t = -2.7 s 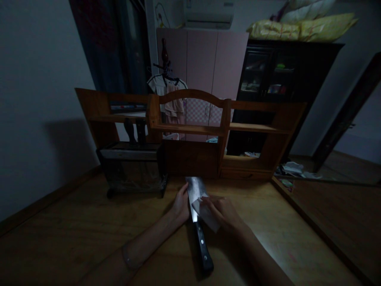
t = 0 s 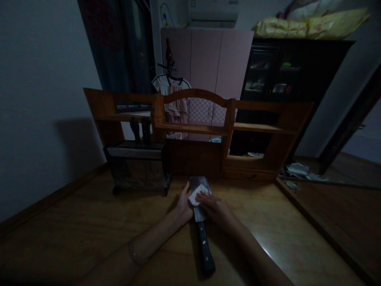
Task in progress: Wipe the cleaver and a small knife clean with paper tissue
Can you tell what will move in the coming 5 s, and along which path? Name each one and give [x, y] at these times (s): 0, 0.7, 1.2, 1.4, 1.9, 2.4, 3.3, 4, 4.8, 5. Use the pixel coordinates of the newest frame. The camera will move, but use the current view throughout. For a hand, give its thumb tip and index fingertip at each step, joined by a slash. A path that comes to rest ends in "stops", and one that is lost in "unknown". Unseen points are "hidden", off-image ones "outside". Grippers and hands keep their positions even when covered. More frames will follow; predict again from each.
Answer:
steel cleaver with black handle: [200, 214] [200, 211] [201, 211] [201, 209] [201, 209] [202, 208] hidden [201, 206] stops
white paper tissue: [198, 195] [205, 193] [210, 198] [211, 197] [205, 189] [207, 187] [202, 201] [216, 185] [208, 200] [213, 200]
right hand: [202, 206]/[195, 199] [211, 202]/[203, 198] [217, 201]/[212, 201] [220, 200]/[213, 200] [210, 200]/[204, 189] [211, 198]/[209, 185] [205, 205]/[198, 201] [222, 188]/[216, 187] [214, 200]/[208, 203] [221, 195]/[219, 205]

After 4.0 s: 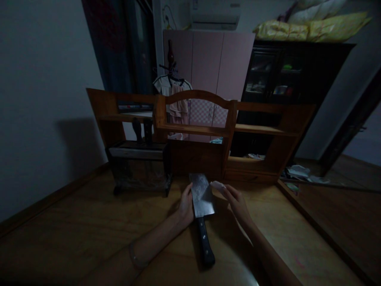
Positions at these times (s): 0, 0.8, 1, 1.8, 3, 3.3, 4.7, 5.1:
steel cleaver with black handle: [202, 207] [200, 209] [201, 208] [202, 208] [203, 200] stops
white paper tissue: [217, 186] [209, 201] [214, 201] [204, 200] [203, 201] [199, 203] [214, 200] [218, 181]
right hand: [224, 189]/[218, 189] [216, 201]/[209, 205] [222, 196]/[221, 207] [206, 208]/[197, 199] [209, 209]/[200, 199] [205, 211]/[195, 202] [222, 197]/[214, 195] [227, 189]/[220, 180]

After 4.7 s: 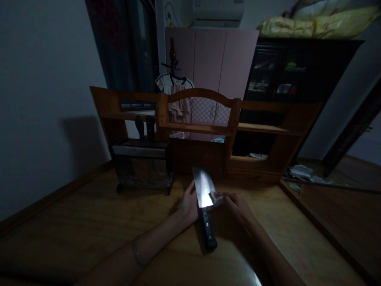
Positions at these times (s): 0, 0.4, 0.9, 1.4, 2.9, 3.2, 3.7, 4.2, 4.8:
white paper tissue: [216, 199] [221, 180] [205, 199] [214, 198] [207, 198] [218, 196] [213, 197] [206, 197] [207, 198]
right hand: [224, 196]/[216, 193] [229, 188]/[222, 178] [210, 207]/[201, 202] [215, 207]/[206, 201] [211, 209]/[201, 197] [216, 209]/[208, 200] [214, 209]/[206, 199] [209, 211]/[199, 201] [211, 212]/[199, 204]

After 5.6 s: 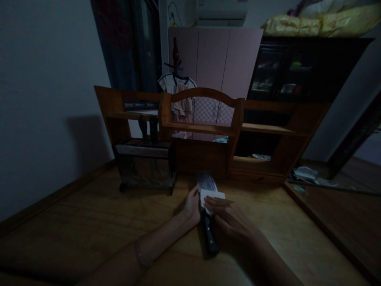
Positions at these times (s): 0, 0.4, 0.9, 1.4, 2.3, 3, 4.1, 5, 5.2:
white paper tissue: [211, 199] [211, 200] [221, 194] [234, 192] [247, 186] [213, 192] [208, 201] [223, 201] [230, 195]
left hand: [202, 185]/[213, 189] [203, 184]/[215, 191] [203, 184]/[216, 186] [203, 183]/[217, 186] [202, 183]/[215, 189] [202, 183]/[216, 185] [203, 185]/[215, 187] [214, 203]/[211, 187] [214, 199]/[210, 185]
right hand: [215, 216]/[203, 205] [216, 215]/[205, 206] [230, 196]/[221, 192] [241, 188]/[237, 186] [252, 183]/[244, 180] [218, 202]/[211, 189] [217, 212]/[206, 201] [232, 196]/[225, 196] [239, 190]/[233, 187]

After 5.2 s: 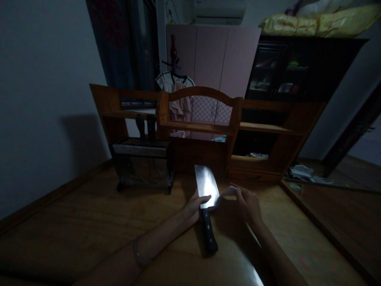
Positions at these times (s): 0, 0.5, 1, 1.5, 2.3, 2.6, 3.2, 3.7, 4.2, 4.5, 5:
white paper tissue: [228, 193] [234, 184] [227, 184] [204, 201] [224, 196] [217, 192] [208, 199] [208, 197] [207, 197] [206, 198] [206, 194]
left hand: [212, 197]/[208, 184] [213, 201]/[209, 183] [214, 202]/[210, 184] [200, 182]/[214, 189] [197, 181]/[213, 184] [197, 181]/[213, 182] [197, 182]/[212, 187] [197, 181]/[212, 189] [199, 180]/[213, 194] [198, 181]/[211, 192] [199, 180]/[211, 189]
right hand: [237, 188]/[230, 186] [241, 186]/[236, 179] [234, 188]/[228, 179] [211, 206]/[201, 197] [231, 191]/[224, 195] [224, 194]/[217, 183] [213, 205]/[203, 198] [215, 203]/[206, 193] [212, 209]/[201, 197] [212, 209]/[201, 197] [212, 206]/[203, 190]

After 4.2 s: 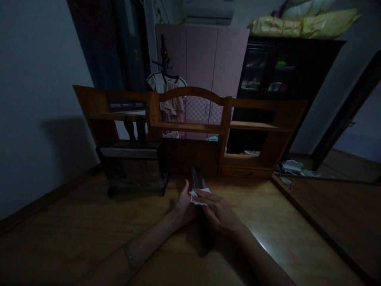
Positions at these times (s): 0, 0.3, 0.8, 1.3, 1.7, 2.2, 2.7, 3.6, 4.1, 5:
white paper tissue: [199, 196] [198, 197] [198, 193] [203, 188] [205, 184] [204, 165] [237, 182] [247, 184] [247, 184] [238, 185]
left hand: [191, 180]/[205, 193] [190, 180]/[203, 191] [191, 180]/[203, 188] [212, 203]/[213, 192] [218, 223]/[215, 190] [220, 220]/[208, 179] [208, 209]/[201, 180] [207, 208]/[201, 181] [206, 206]/[199, 180] [198, 186]/[201, 187]
right hand: [204, 207]/[193, 197] [204, 208]/[193, 196] [204, 205]/[195, 190] [210, 197]/[203, 184] [210, 194]/[204, 181] [210, 172]/[206, 162] [245, 180]/[240, 173] [254, 181]/[248, 180] [256, 181]/[248, 179] [246, 182]/[239, 174]

